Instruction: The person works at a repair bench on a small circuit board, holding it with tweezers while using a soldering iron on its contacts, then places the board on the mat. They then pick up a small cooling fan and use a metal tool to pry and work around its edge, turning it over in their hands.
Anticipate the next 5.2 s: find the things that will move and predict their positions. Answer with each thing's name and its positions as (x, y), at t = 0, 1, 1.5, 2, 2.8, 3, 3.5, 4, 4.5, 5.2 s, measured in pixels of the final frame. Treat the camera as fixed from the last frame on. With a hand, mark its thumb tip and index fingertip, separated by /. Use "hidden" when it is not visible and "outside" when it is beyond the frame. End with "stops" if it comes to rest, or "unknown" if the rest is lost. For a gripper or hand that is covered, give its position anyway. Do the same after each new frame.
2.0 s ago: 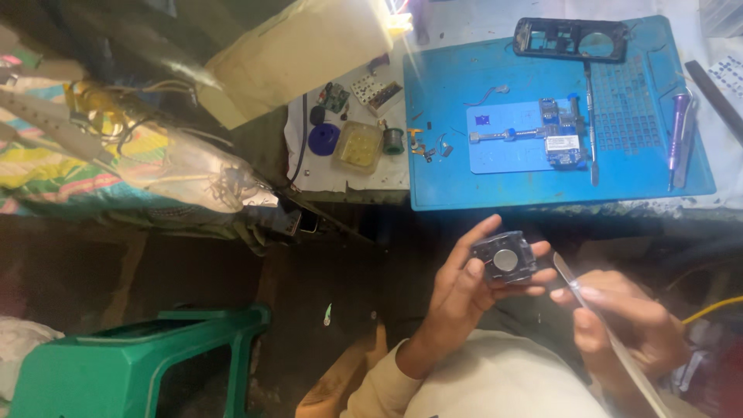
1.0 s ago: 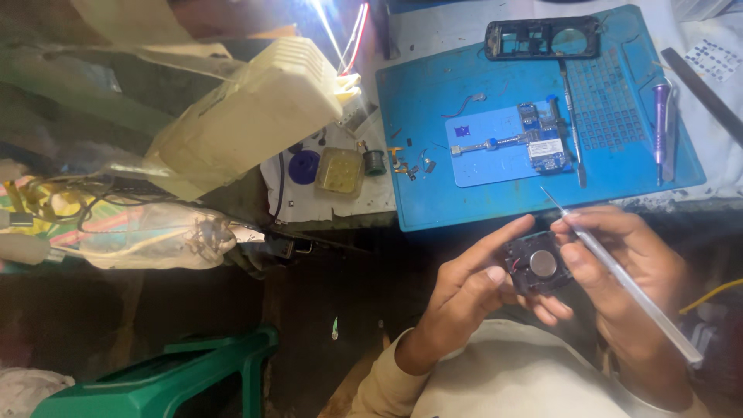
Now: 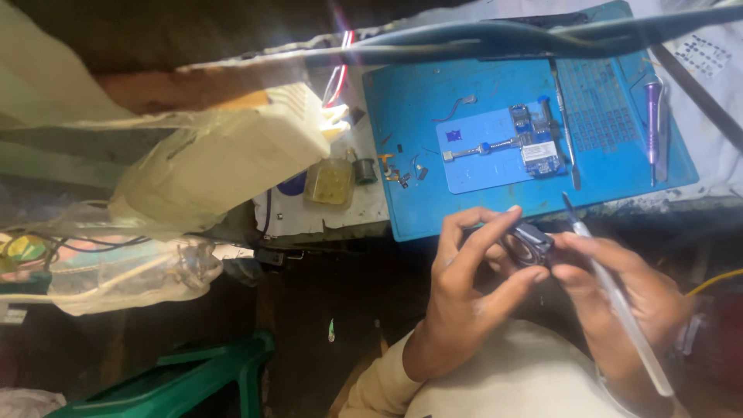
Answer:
small black module with round metal center: (528, 245) (510, 233) (511, 265) (516, 283) (519, 293) (514, 291) (504, 293) (506, 292) (511, 296) (529, 295)
silver precision knife: (618, 298) (596, 284) (634, 354) (601, 365) (613, 369) (612, 367) (609, 380) (616, 375) (598, 372) (613, 362)
left hand: (536, 277)/(517, 214) (515, 265)/(451, 194) (507, 272)/(507, 241) (497, 287)/(509, 258) (530, 333)/(516, 276) (532, 332)/(513, 280) (528, 334)/(514, 288) (531, 335)/(519, 286) (542, 335)/(514, 287) (558, 328)/(526, 284)
right hand: (567, 271)/(570, 241) (543, 257)/(567, 240) (593, 330)/(640, 296) (597, 375)/(614, 352) (586, 355)/(601, 333) (586, 352)/(598, 330) (575, 370)/(575, 340) (590, 370)/(592, 344) (570, 353)/(586, 340) (564, 341)/(598, 329)

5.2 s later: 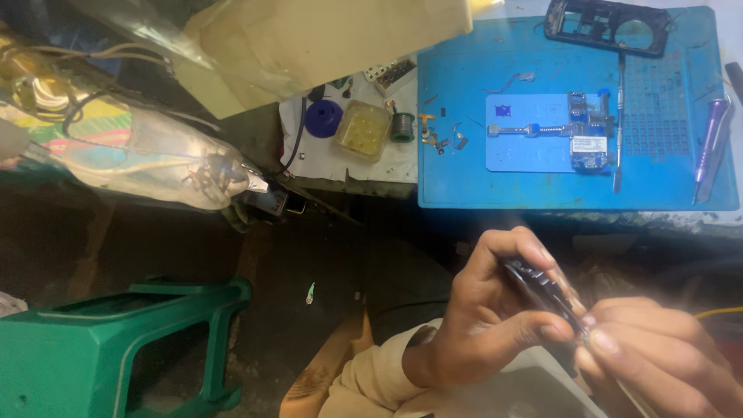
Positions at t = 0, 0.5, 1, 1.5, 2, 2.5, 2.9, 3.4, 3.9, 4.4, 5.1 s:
small black module with round metal center: (539, 289) (538, 288) (543, 306) (547, 301) (554, 306) (551, 307) (541, 298) (551, 298) (541, 295) (542, 289) (539, 297)
silver precision knife: (608, 368) (609, 364) (625, 375) (626, 368) (647, 381) (634, 380) (658, 362) (671, 352) (669, 347) (672, 347) (664, 374)
left hand: (562, 326)/(538, 278) (563, 327)/(535, 279) (581, 348)/(545, 283) (575, 351)/(552, 284) (566, 358)/(558, 284) (565, 362)/(573, 285) (567, 352)/(563, 285) (584, 348)/(572, 283) (580, 352)/(564, 276) (582, 327)/(561, 270) (580, 334)/(547, 276)
right hand: (559, 341)/(604, 334) (563, 339)/(603, 324) (571, 366)/(609, 334) (594, 380)/(631, 341) (615, 400)/(637, 353) (639, 357)/(609, 346) (639, 377)/(623, 342) (657, 354)/(647, 322) (645, 337)/(629, 312) (643, 342)/(628, 315) (620, 356)/(602, 324)

